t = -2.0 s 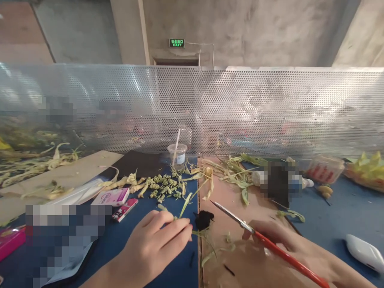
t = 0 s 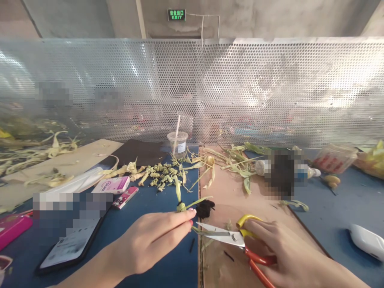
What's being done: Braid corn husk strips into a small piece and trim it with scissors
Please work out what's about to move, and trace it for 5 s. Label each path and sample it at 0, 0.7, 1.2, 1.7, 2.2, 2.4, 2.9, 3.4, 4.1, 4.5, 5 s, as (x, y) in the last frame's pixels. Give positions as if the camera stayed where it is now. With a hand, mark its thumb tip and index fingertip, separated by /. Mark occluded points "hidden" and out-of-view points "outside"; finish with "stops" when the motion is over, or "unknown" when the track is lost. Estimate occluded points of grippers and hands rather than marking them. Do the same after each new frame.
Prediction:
scissors with red and yellow handles: (246, 242) (245, 244) (244, 246) (248, 235) (247, 238) (248, 228) (246, 227) (243, 232) (242, 236) stops
small braided corn husk piece: (182, 208) (181, 208) (182, 211) (181, 210) (178, 204) (176, 201) (177, 200) (180, 204) (180, 206) stops
left hand: (174, 236)/(195, 229) (173, 237)/(193, 228) (177, 239)/(195, 232) (175, 236)/(193, 229) (174, 226)/(187, 218) (172, 222)/(185, 214) (174, 217)/(187, 211) (174, 226)/(188, 219) (177, 228)/(190, 220) (179, 231)/(191, 223) (181, 233)/(191, 225)
right hand: (262, 258)/(256, 250) (262, 258)/(264, 253) (260, 260)/(256, 252) (259, 247)/(251, 236) (257, 247)/(247, 234) (255, 238)/(248, 225) (255, 236)/(249, 222) (254, 242)/(245, 227) (255, 245)/(249, 236) (254, 246)/(246, 234) (255, 248)/(249, 239)

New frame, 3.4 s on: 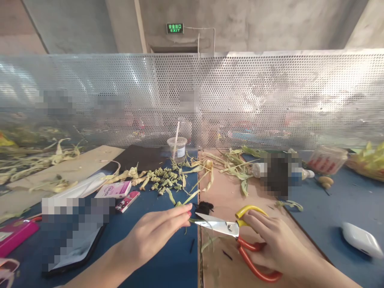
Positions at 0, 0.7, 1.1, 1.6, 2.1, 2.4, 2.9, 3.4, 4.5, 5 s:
scissors with red and yellow handles: (240, 232) (239, 235) (239, 236) (239, 238) (238, 240) (240, 238) (245, 230) (247, 229) (245, 237) (243, 239)
left hand: (174, 226)/(187, 219) (178, 228)/(189, 219) (179, 230)/(190, 222) (181, 232)/(190, 224) (181, 232)/(190, 226) (180, 232)/(190, 225) (181, 225)/(190, 217) (179, 220)/(187, 213) (183, 232)/(191, 226) (183, 234)/(192, 227)
right hand: (251, 241)/(242, 227) (252, 244)/(246, 236) (251, 245)/(243, 234) (251, 246)/(245, 238) (245, 250)/(243, 239) (244, 245)/(244, 235) (248, 235)/(249, 224) (254, 231)/(253, 222) (253, 237)/(252, 235) (253, 237)/(251, 237)

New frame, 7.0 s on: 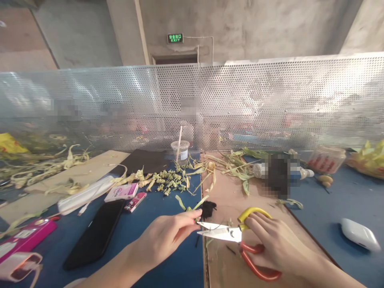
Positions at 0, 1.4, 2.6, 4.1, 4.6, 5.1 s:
scissors with red and yellow handles: (242, 237) (249, 226) (246, 231) (244, 233) (243, 233) (241, 232)
left hand: (190, 231)/(194, 223) (189, 219)/(192, 209) (192, 231)/(199, 220) (193, 235)/(201, 217) (192, 235)/(201, 215) (192, 233)/(199, 211)
right hand: (252, 241)/(249, 235) (259, 225)/(256, 220) (253, 230)/(252, 226) (253, 234)/(253, 230) (254, 235)/(250, 229) (250, 234)/(245, 226)

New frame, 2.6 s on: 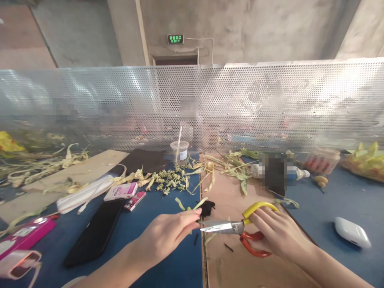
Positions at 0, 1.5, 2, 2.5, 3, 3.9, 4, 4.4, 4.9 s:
scissors with red and yellow handles: (244, 229) (242, 231) (241, 231) (239, 230) (239, 230) (239, 231) (239, 231) (238, 231) (248, 215)
left hand: (191, 229)/(199, 218) (193, 232)/(201, 214) (191, 232)/(200, 213) (191, 230)/(198, 209) (193, 227)/(196, 202) stops
right hand: (250, 228)/(250, 224) (250, 232)/(251, 228) (251, 233)/(248, 227) (247, 232)/(243, 224) (248, 232)/(244, 224) (246, 235)/(244, 227) (246, 234)/(244, 226) (247, 233)/(246, 229) (246, 221)/(250, 212)

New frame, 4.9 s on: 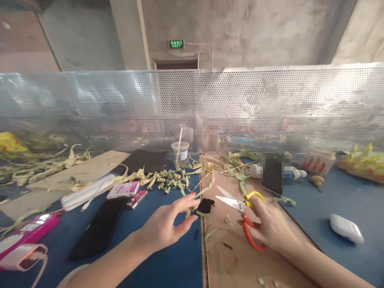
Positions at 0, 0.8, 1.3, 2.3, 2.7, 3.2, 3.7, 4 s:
scissors with red and yellow handles: (246, 210) (242, 204) (240, 208) (229, 211) (227, 214) stops
small braided corn husk piece: (190, 206) (179, 184) (186, 194) (181, 192) stops
left hand: (192, 219)/(195, 195) (180, 189)/(164, 172) (191, 199)/(184, 194) (181, 191)/(181, 187) (183, 192)/(179, 189) (184, 194)/(179, 191) stops
right hand: (245, 216)/(248, 208) (241, 214)/(242, 203) (241, 218)/(240, 206) (232, 222)/(230, 210) stops

